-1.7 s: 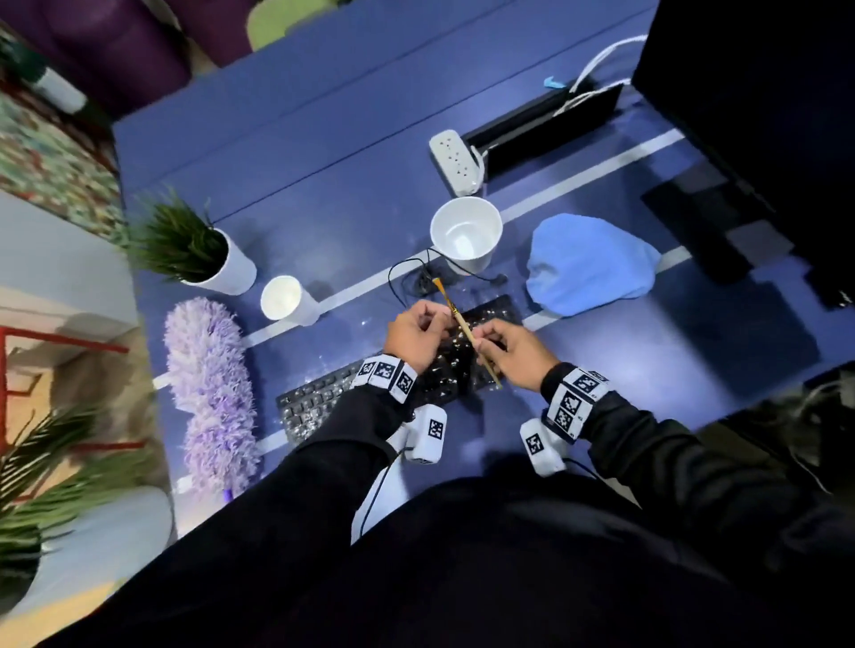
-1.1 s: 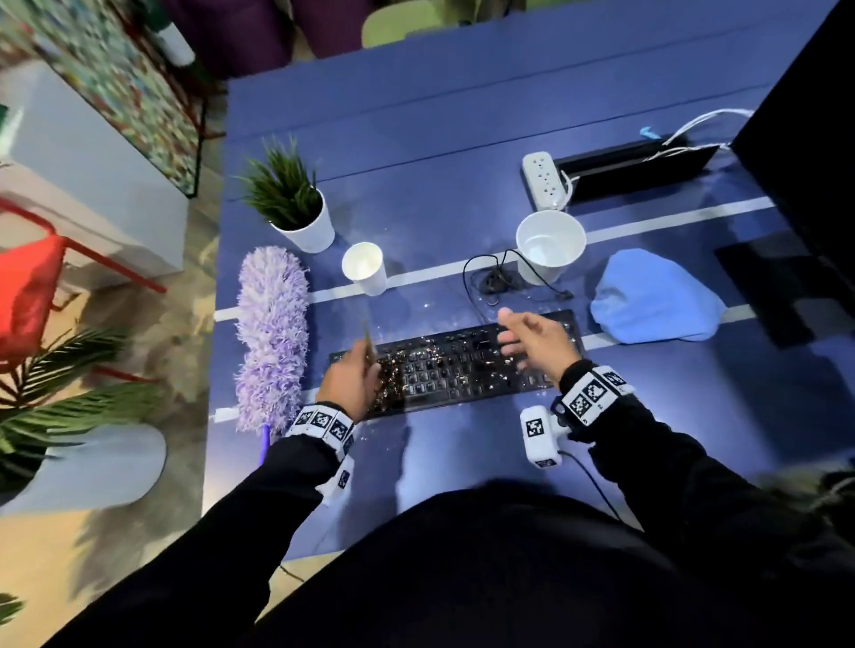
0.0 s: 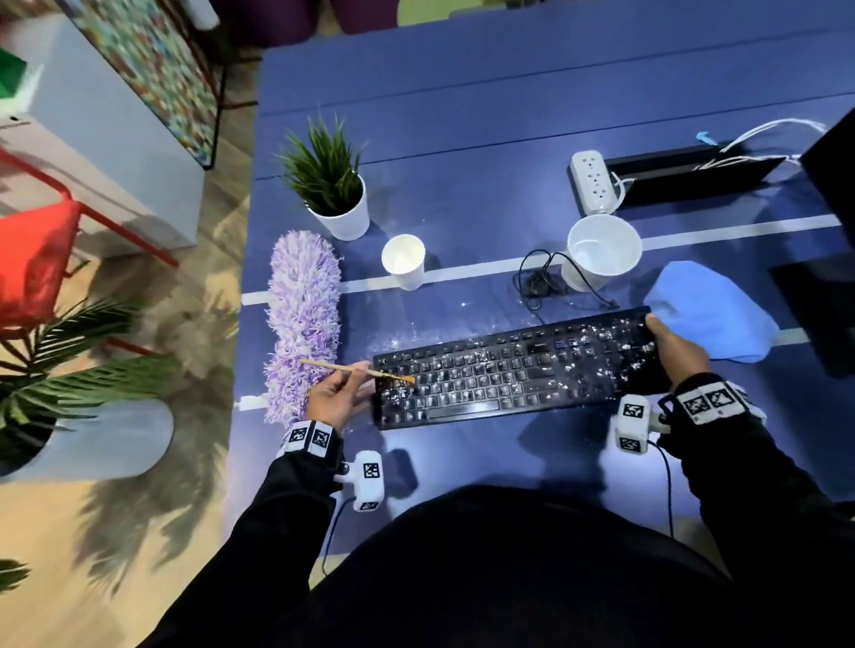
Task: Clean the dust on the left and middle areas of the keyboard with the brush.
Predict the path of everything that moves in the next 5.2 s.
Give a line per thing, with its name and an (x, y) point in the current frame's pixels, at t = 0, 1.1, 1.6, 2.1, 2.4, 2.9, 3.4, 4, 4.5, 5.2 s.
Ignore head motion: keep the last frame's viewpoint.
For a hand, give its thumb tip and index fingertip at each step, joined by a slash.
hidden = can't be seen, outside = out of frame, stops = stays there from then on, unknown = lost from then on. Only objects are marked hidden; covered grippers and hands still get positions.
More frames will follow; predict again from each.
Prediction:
thin wooden paintbrush: (357, 370) (390, 357) (366, 363) (359, 363) (385, 352) (365, 359) (356, 362) (429, 327) (435, 338) (446, 332)
left hand: (363, 370)/(369, 364) (403, 358)/(402, 367) (380, 362)/(378, 369) (375, 366)/(371, 371) (399, 351)/(397, 355) (380, 357)/(381, 360) (366, 359)/(365, 364) (443, 326)/(445, 335) (447, 335)/(446, 348) (461, 330)/(456, 344)
right hand: (644, 313)/(650, 348) (686, 294)/(657, 332) (663, 332)/(655, 339) (670, 317)/(664, 329) (671, 305)/(652, 313) stops

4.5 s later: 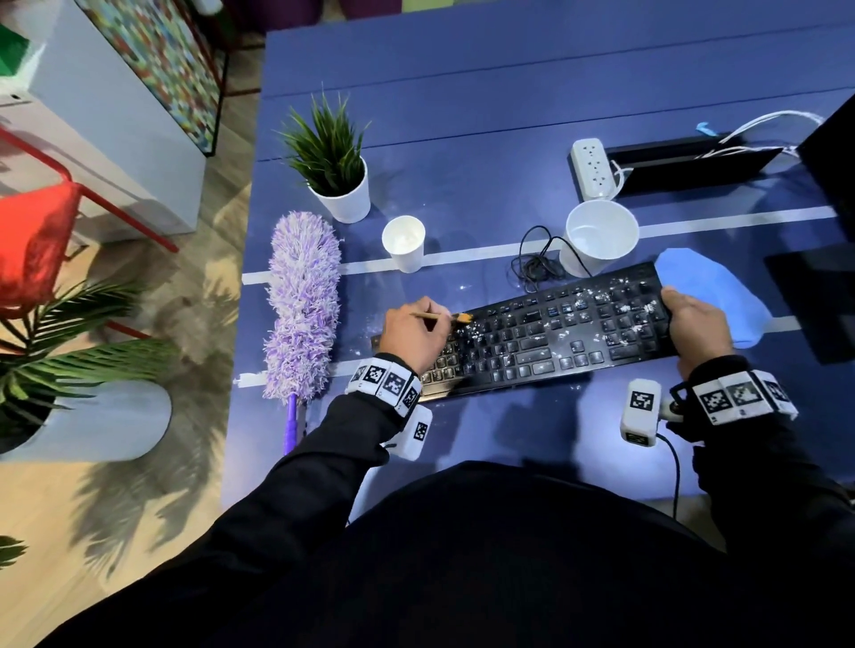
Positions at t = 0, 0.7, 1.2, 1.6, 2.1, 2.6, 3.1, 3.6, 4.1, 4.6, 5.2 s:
thin wooden paintbrush: (433, 315) (443, 308) (442, 308) (459, 316) (423, 313) (384, 317) (348, 331) (346, 358) (371, 347) (364, 360) (352, 360)
left hand: (445, 312)/(443, 326) (458, 306)/(454, 320) (456, 309)/(450, 320) (472, 314)/(467, 325) (435, 309)/(429, 325) (400, 320)/(402, 332) (362, 330)/(364, 340) (351, 350)/(349, 362) (389, 342)/(384, 356) (376, 356)/(378, 365) (366, 356)/(368, 366)

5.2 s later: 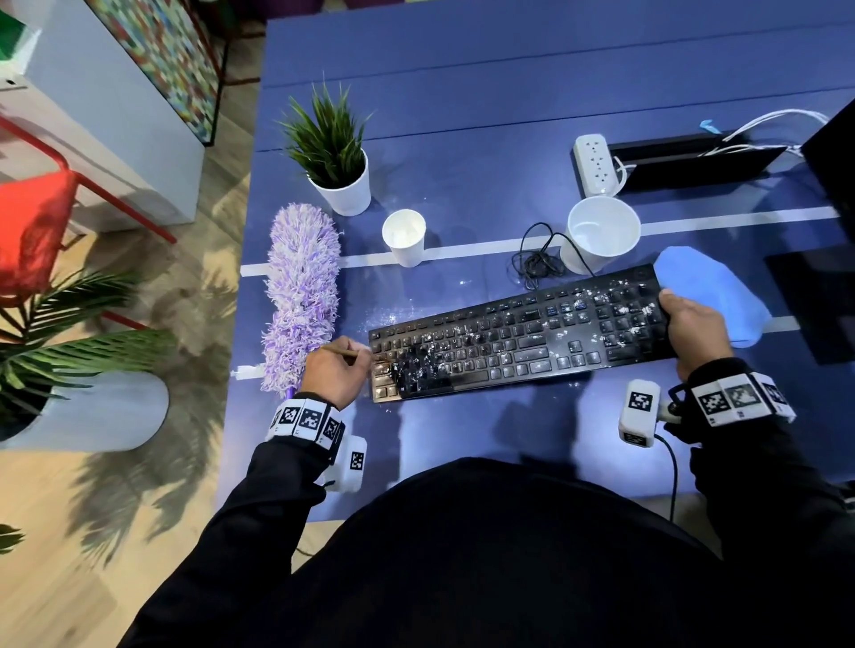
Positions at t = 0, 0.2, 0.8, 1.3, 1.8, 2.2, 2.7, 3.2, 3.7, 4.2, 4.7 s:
thin wooden paintbrush: (351, 354) (351, 359) (355, 360) (363, 339) (361, 343) (402, 322) (395, 324) (395, 339) (398, 325) (386, 333) (417, 318)
left hand: (365, 350)/(367, 359) (360, 354)/(357, 363) (358, 353)/(357, 363) (380, 339)/(382, 348) (368, 337)/(367, 350) (417, 320)/(412, 334) (408, 320)/(402, 335) (403, 326)/(400, 343) (410, 319)/(406, 335) (396, 329)/(392, 346) (433, 314)/(428, 327)

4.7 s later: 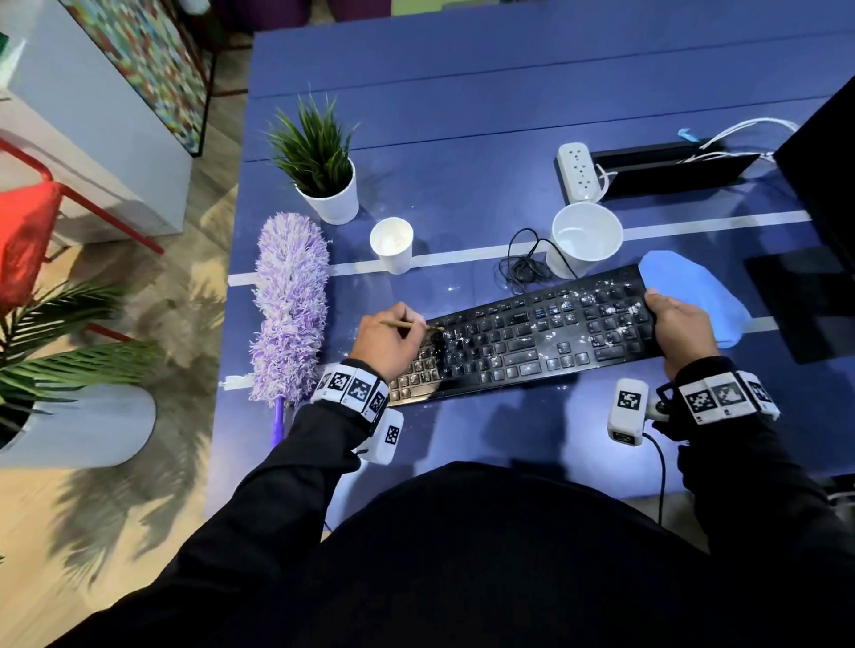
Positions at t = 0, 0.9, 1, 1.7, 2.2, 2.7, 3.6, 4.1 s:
thin wooden paintbrush: (405, 325) (401, 330) (406, 317) (435, 317) (399, 326) (390, 356) (354, 355) (339, 370)
left hand: (420, 320)/(416, 333) (402, 319)/(397, 335) (412, 308)/(409, 326) (447, 313)/(439, 327) (415, 323)/(411, 337) (406, 356)/(405, 365) (375, 357)/(377, 364) (348, 364)/(347, 373)
right hand: (645, 290)/(634, 308) (650, 293)/(646, 307) (645, 289)/(642, 298) (647, 288)/(641, 295) (648, 289)/(638, 302) (649, 288)/(634, 294) stops

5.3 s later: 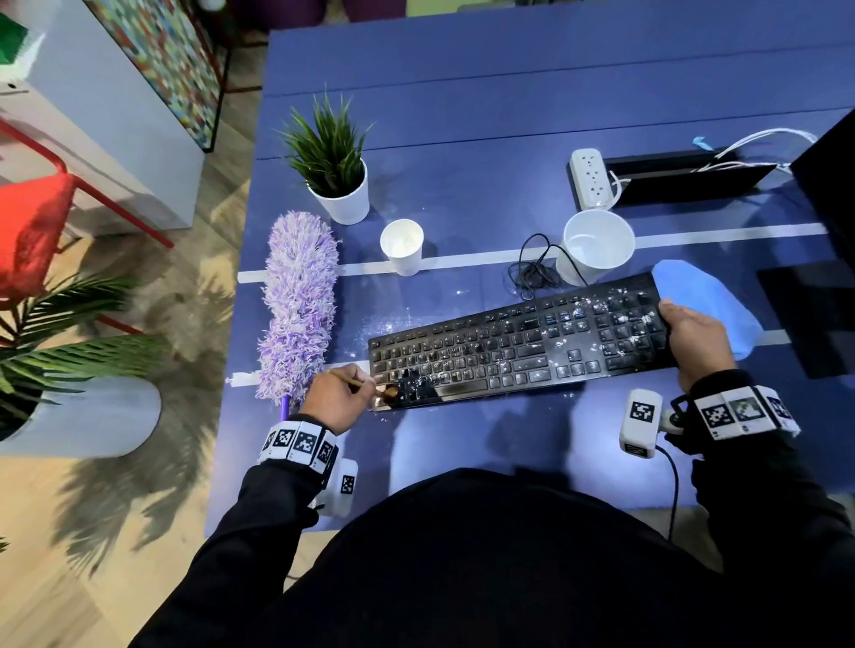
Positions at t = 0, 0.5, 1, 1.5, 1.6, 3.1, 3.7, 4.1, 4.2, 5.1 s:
thin wooden paintbrush: (359, 383) (362, 380) (355, 376) (354, 388) (353, 382) (345, 371) (346, 374) (345, 363) (342, 356) (370, 382)
left hand: (370, 382)/(370, 393) (375, 375)/(376, 385) (361, 370)/(359, 381) (362, 382)/(361, 393) (361, 377)/(359, 387) (358, 363)/(361, 370) (353, 367)/(350, 374) (349, 355)/(347, 361) (354, 347)/(356, 352) (385, 376)/(381, 386)
right hand: (663, 300)/(649, 306) (657, 300)/(642, 310) (661, 301)/(652, 313) (662, 301)/(657, 319) (666, 301)/(658, 322) (659, 319)/(651, 320) (656, 317)/(643, 316) (657, 316)/(649, 317) (656, 317)/(648, 317) (659, 314)/(650, 309)

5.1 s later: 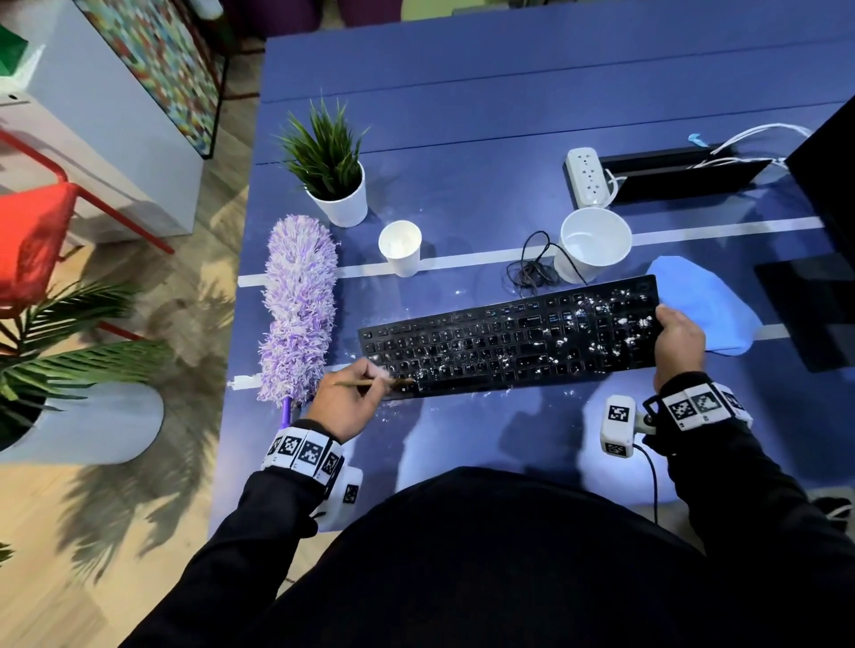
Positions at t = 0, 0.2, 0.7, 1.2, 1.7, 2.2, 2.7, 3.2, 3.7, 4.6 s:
thin wooden paintbrush: (370, 382) (387, 379) (335, 386) (395, 394) (388, 385) (396, 387) (396, 380) (398, 387) (384, 369) (419, 373)
left hand: (385, 376)/(381, 386) (403, 374)/(396, 385) (345, 386)/(338, 391) (410, 391)/(407, 396) (403, 381)/(398, 389) (411, 385)/(404, 391) (413, 373)/(408, 380) (408, 381)/(405, 387) (395, 360)/(390, 369) (434, 365)/(427, 376)

